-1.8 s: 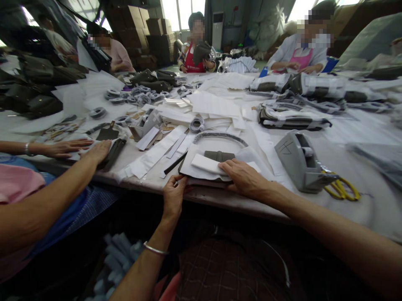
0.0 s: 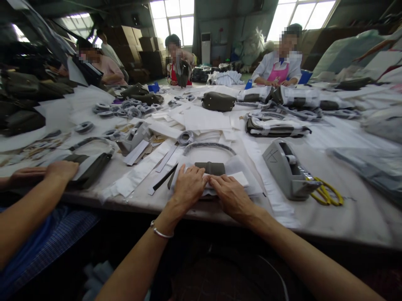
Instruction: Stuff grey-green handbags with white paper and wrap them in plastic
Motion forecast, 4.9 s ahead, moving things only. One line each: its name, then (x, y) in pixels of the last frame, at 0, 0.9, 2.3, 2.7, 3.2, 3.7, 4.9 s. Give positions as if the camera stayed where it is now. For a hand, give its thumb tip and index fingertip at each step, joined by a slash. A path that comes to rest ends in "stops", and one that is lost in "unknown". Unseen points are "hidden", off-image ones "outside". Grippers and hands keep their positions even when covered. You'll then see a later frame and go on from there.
left hand: (207, 175)/(205, 170) (184, 167)/(180, 160) (210, 201)/(216, 187) (212, 194)/(217, 183) (213, 194)/(218, 183) (208, 191)/(215, 180) (210, 193)/(218, 185)
right hand: (218, 192)/(208, 183) (220, 194)/(209, 177) (228, 192)/(218, 183) (226, 197)/(218, 181) (228, 193)/(218, 179) (223, 188)/(218, 182) (260, 175)/(267, 180)

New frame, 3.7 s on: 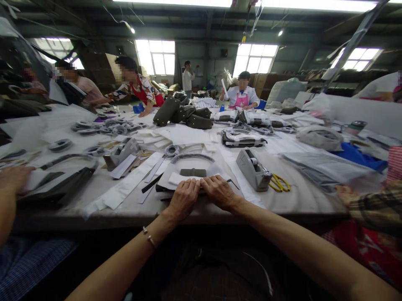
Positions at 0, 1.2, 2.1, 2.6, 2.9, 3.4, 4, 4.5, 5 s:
long translucent wrapping strip: hidden (238, 170) (240, 175) (240, 174) (240, 174) (239, 175) (207, 167) (201, 189) (203, 183)
left hand: (195, 190)/(200, 181) (196, 193)/(203, 185) (196, 192)/(203, 184) (196, 191)/(203, 184) (196, 191)/(203, 184) (195, 191)/(203, 184) (197, 193)/(202, 188) (198, 194)/(202, 191) (197, 193)/(201, 186)
right hand: (206, 187)/(202, 184) (233, 174)/(239, 177) (253, 197)/(254, 201) (255, 191)/(253, 195) (262, 211)/(253, 204) (255, 196)/(263, 200) (212, 190)/(214, 190) (206, 174)/(208, 175) (200, 173)/(195, 168)

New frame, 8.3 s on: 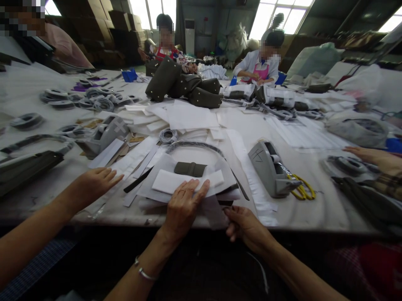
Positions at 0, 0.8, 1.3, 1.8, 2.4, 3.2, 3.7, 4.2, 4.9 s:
grey-green handbag with white paper liner: (188, 177) (197, 176) stops
white foam pad: (188, 184) (198, 186) stops
long translucent wrapping strip: (212, 196) (218, 187) (220, 187) (220, 201) (223, 203) (227, 226) (229, 232) (229, 220) (228, 219)
left hand: (196, 195)/(208, 183) (205, 201)/(217, 190) (206, 202)/(215, 191) (206, 202)/(218, 191) (211, 205)/(223, 195) (214, 206)/(225, 196) (213, 200)/(220, 190) (212, 193)/(218, 184) (217, 194)/(220, 190)
right hand: (223, 208)/(225, 216) (213, 170)/(208, 164) (218, 167)/(216, 166) (237, 233)/(228, 227) (233, 235)/(230, 239) (226, 285)/(228, 286) (228, 203)/(222, 202) (227, 201)/(221, 203) (224, 198)/(219, 200)

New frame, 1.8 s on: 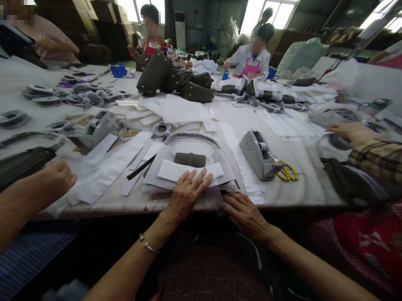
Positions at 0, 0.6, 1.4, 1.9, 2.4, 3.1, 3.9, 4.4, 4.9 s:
long translucent wrapping strip: (213, 186) (216, 186) (218, 203) (221, 209) (221, 199) (220, 199) (219, 194) (214, 168) (207, 162)
left hand: (200, 187)/(211, 176) (205, 189)/(216, 179) (207, 189)/(217, 180) (207, 185)/(212, 176) (206, 179)/(211, 170) (210, 179)/(213, 175) (209, 178)/(213, 177) (208, 180)/(214, 177) (203, 174)/(209, 173)
right hand: (229, 212)/(221, 207) (225, 212)/(222, 216) (217, 247)/(220, 249) (219, 185)/(214, 185) (219, 183)/(213, 186) (216, 181)/(212, 183) (228, 206)/(216, 206) (218, 177)/(210, 177) (208, 165)/(210, 166)

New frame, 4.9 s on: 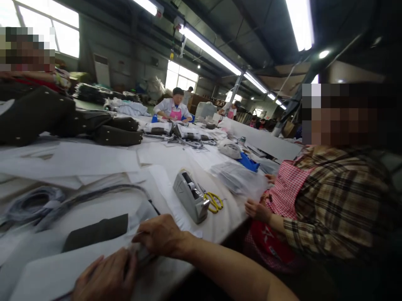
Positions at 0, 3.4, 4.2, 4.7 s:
long translucent wrapping strip: (134, 237) (129, 260) (135, 255) (103, 280)
left hand: (126, 264)/(139, 253) (147, 266)/(151, 248) (145, 263)/(149, 247) (151, 269)/(148, 250)

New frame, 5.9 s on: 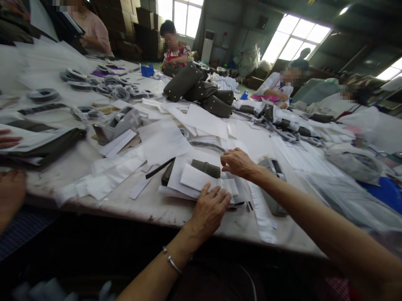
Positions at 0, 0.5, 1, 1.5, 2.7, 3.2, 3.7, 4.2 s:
grey-green handbag with white paper liner: (203, 176) (203, 176) (205, 176) (210, 181) stops
white foam pad: (209, 182) (209, 182) (209, 184) (218, 188) (220, 193) (222, 190) stops
long translucent wrapping strip: (226, 184) (224, 186) (239, 191) stops
left hand: (226, 203)/(232, 195) (225, 205)/(230, 196) (177, 187)/(188, 181) (183, 198)/(192, 198) (181, 203)/(193, 191) (184, 199)/(196, 187) (192, 196)/(200, 187) (190, 201)/(197, 193)
right hand: (222, 172)/(222, 167) (216, 176)/(211, 174) (203, 193)/(202, 175) (200, 203)/(201, 179) (193, 204)/(192, 185) (199, 200)/(195, 181) (202, 196)/(197, 190) (206, 201)/(200, 188)

